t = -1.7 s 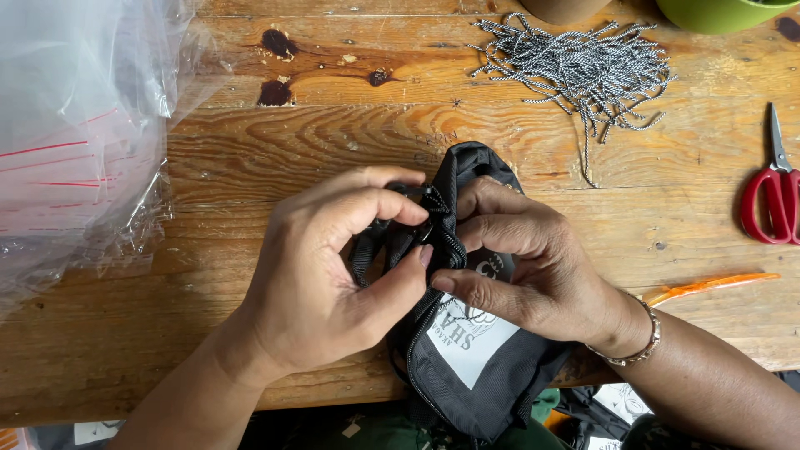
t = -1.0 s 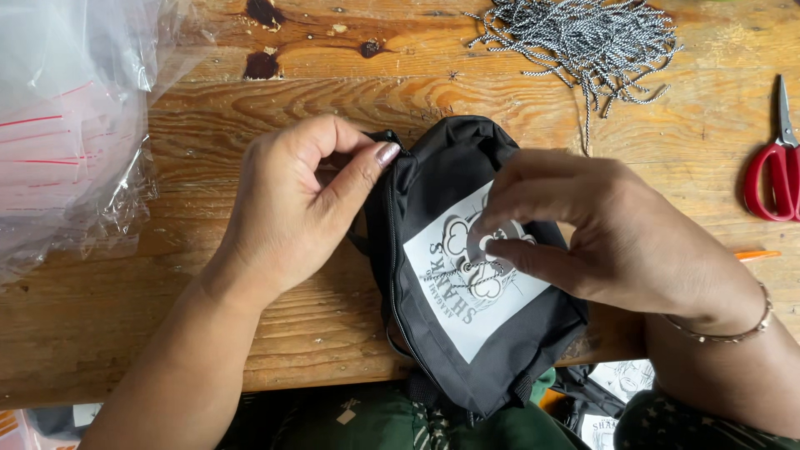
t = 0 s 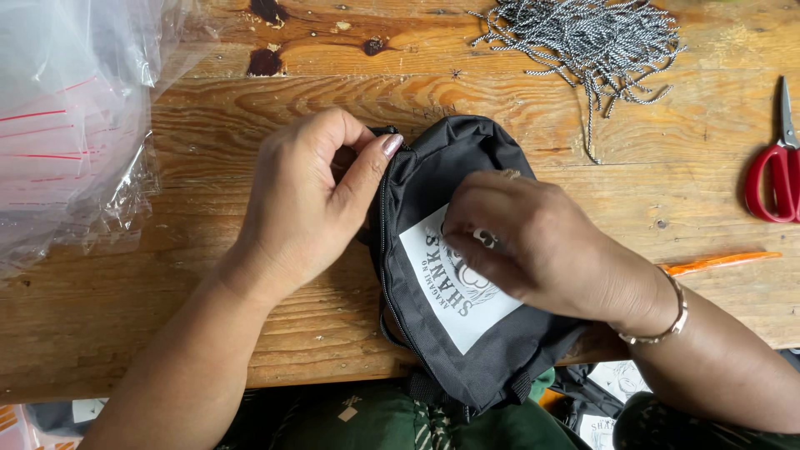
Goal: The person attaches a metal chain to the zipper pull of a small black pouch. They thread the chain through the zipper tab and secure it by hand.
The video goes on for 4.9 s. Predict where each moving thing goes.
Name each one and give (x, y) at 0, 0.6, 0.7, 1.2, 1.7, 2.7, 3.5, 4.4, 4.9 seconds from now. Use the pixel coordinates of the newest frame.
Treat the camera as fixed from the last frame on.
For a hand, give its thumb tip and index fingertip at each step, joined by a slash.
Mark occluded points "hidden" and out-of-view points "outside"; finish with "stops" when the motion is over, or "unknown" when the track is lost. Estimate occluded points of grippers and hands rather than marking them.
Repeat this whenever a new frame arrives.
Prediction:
small black zip pouch with white printed label: (472, 275) (494, 303) (495, 303) (498, 304) (500, 305) (481, 299) (493, 298) (497, 305) (496, 307)
skull-and-crossbones tag on a chain-like cord: (481, 256) (500, 253) (498, 251) (491, 240) (493, 245) (502, 255) (488, 247) (489, 254) (494, 257)
left hand: (394, 141)/(371, 161) (430, 182)/(409, 190) (435, 185)/(413, 196) (430, 181)/(417, 203) (445, 204)/(447, 207) (422, 204)/(432, 203) (420, 216)/(436, 183) (450, 218)/(435, 210) (466, 240)/(444, 218)
right hand: (447, 236)/(453, 239) (484, 194)/(471, 191) (478, 199)/(472, 200) (448, 212)/(451, 209) (473, 187)/(473, 191) (464, 275)/(459, 267) (483, 253)/(491, 252) (476, 231)/(469, 227) (492, 216)/(490, 220)

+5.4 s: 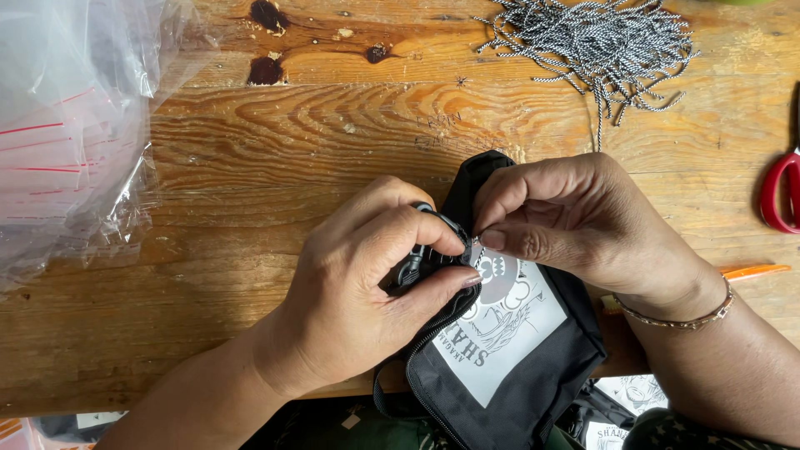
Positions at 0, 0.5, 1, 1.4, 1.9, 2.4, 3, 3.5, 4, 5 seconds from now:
small black zip pouch with white printed label: (498, 323) (501, 315) (496, 310) (505, 298) (502, 290) (502, 296) (501, 297) (501, 299) (498, 298) (510, 310)
skull-and-crossbones tag on a chain-like cord: (494, 271) (496, 268) (488, 254) (497, 262) (497, 256) (495, 262) (493, 261) (491, 263) (489, 261) (504, 254)
left hand: (475, 265)/(448, 251) (468, 248)/(453, 233) (449, 225)/(438, 214) (414, 208)/(435, 202) (435, 223)/(428, 197) (434, 229)/(413, 225) (419, 206)/(418, 220) (419, 210)/(412, 220) (424, 195)/(406, 213) (454, 207)/(430, 224)
right hand: (483, 241)/(484, 244) (480, 227)/(478, 208) (462, 283)/(459, 213) (466, 243)/(464, 198) (466, 237)/(464, 194) (464, 244)/(461, 200) (462, 245)/(457, 199) (459, 249)/(454, 205) (461, 246)/(456, 211) (465, 233)/(477, 226)

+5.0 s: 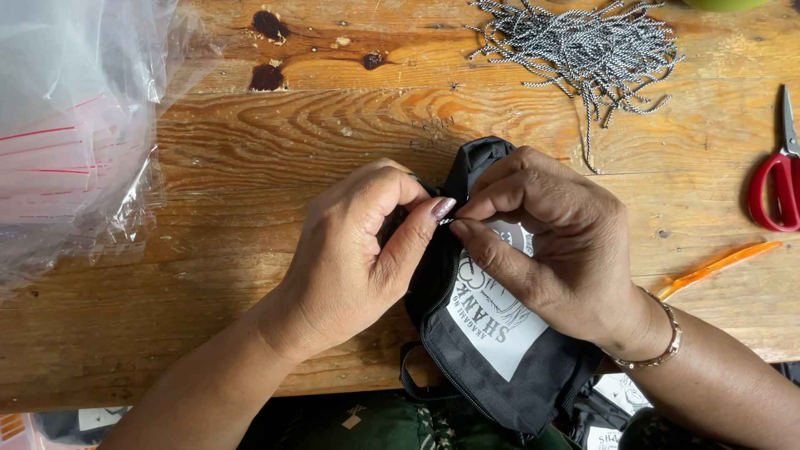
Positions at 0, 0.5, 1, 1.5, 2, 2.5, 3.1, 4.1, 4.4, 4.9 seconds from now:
skull-and-crossbones tag on a chain-like cord: (492, 247) (494, 254) (486, 256) (487, 257) (488, 253) (488, 256) (478, 263) (457, 274) stops
left hand: (443, 202)/(421, 219) (450, 207)/(427, 228) (439, 201)/(413, 229) (446, 207)/(419, 237) (428, 212)/(426, 235) (428, 228)/(430, 231) (431, 240)/(432, 238) (409, 220)/(410, 225) (406, 219)/(389, 226) (403, 225)/(412, 225)
right hand: (455, 228)/(466, 221) (453, 226)/(465, 228) (459, 227)/(460, 213) (448, 223)/(459, 220) (448, 215)/(449, 209) (443, 224)/(436, 209) (440, 233)/(434, 228) (422, 226)/(430, 222) (418, 225)/(421, 217) (417, 230)/(409, 221)

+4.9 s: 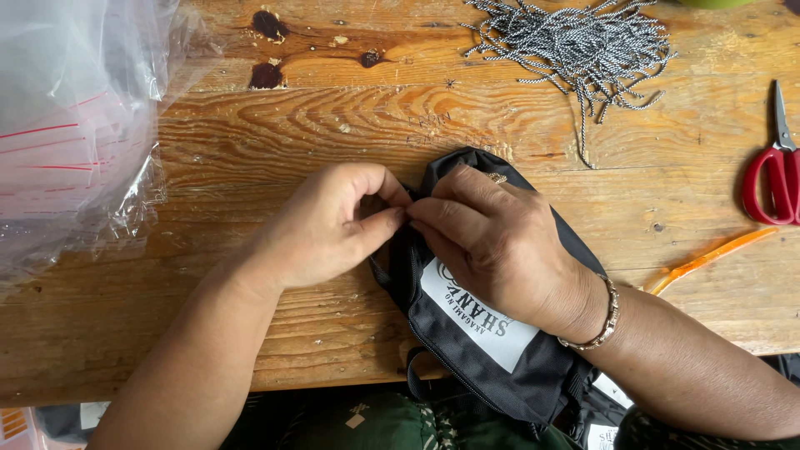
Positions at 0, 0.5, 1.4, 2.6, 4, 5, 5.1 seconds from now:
small black zip pouch with white printed label: (488, 295) (491, 297) (487, 297) (496, 300) (499, 303) stops
skull-and-crossbones tag on a chain-like cord: (452, 269) hidden hidden (477, 262) (485, 265) stops
left hand: (403, 218)/(412, 218) (406, 223)/(417, 222) (399, 219)/(411, 215) (414, 230)/(411, 221) (414, 216)/(418, 223) (422, 215)/(420, 224) (424, 216)/(415, 227)
right hand: (416, 221)/(408, 213) (419, 226)/(422, 218) (417, 222)/(420, 217) (421, 224)/(432, 219) (427, 223)/(430, 218) (434, 226)/(440, 216) (431, 224)/(439, 216)

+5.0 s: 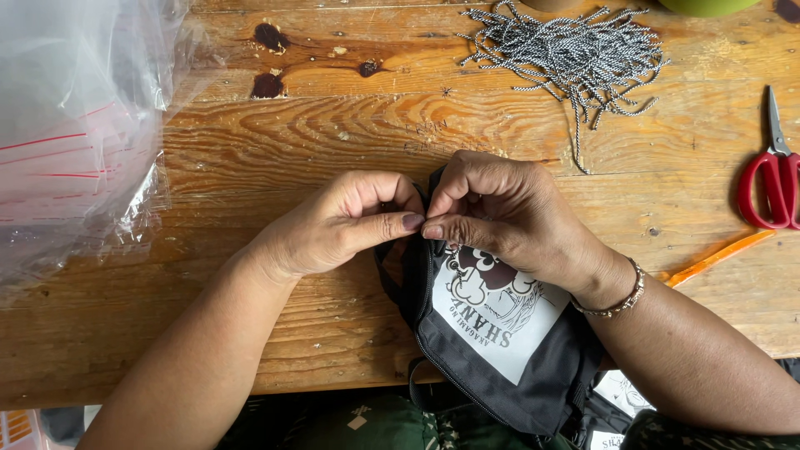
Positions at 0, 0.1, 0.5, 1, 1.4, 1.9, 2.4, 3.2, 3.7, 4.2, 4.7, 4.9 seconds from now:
small black zip pouch with white printed label: (499, 306) (497, 307) (492, 305) (499, 294) (501, 293) (494, 290) stops
skull-and-crossbones tag on a chain-like cord: (486, 267) (484, 268) (481, 267) (483, 251) (486, 249) (485, 250) (473, 255) (445, 217) (436, 225) (428, 232) stops
left hand: (416, 221)/(415, 229) (418, 221)/(410, 232) (408, 205)/(399, 220) (395, 202)/(385, 211) (392, 208)/(390, 207) (398, 210)/(391, 209) (398, 210)/(391, 209) (410, 208)/(402, 206) (413, 199)/(404, 177) (396, 195)/(404, 155) (397, 190)/(390, 147) (401, 192)/(389, 140)
right hand: (428, 232)/(433, 221) (425, 229)/(433, 222) (421, 224)/(426, 222) (519, 224)/(505, 222) (499, 278)/(500, 239) (470, 303)/(457, 220) (455, 294)/(448, 252) (467, 230)/(455, 239) (432, 215)/(425, 206) (397, 190)/(397, 178) (396, 178)/(406, 164) (404, 177)/(401, 167)

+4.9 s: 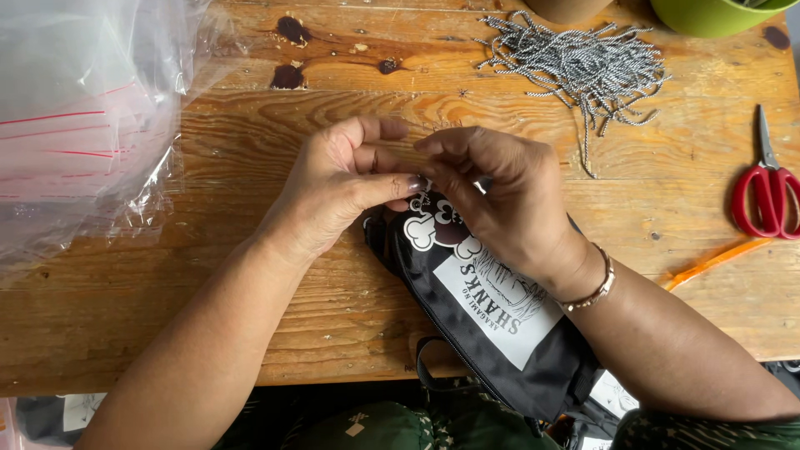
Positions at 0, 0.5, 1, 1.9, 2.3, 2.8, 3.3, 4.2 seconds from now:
left hand: (419, 183)/(407, 133) (406, 171)/(423, 148) (411, 163)/(414, 155) (422, 177)/(411, 177) (424, 170)/(412, 174) (412, 180)/(398, 196) (408, 187)/(407, 192) (403, 197)/(411, 184)
right hand: (425, 167)/(424, 156) (432, 167)/(421, 152) (406, 184)/(411, 175) (421, 158)/(426, 174) (408, 197)/(411, 194) (409, 196)/(410, 200) (413, 195)/(415, 196) (424, 193)/(420, 199)

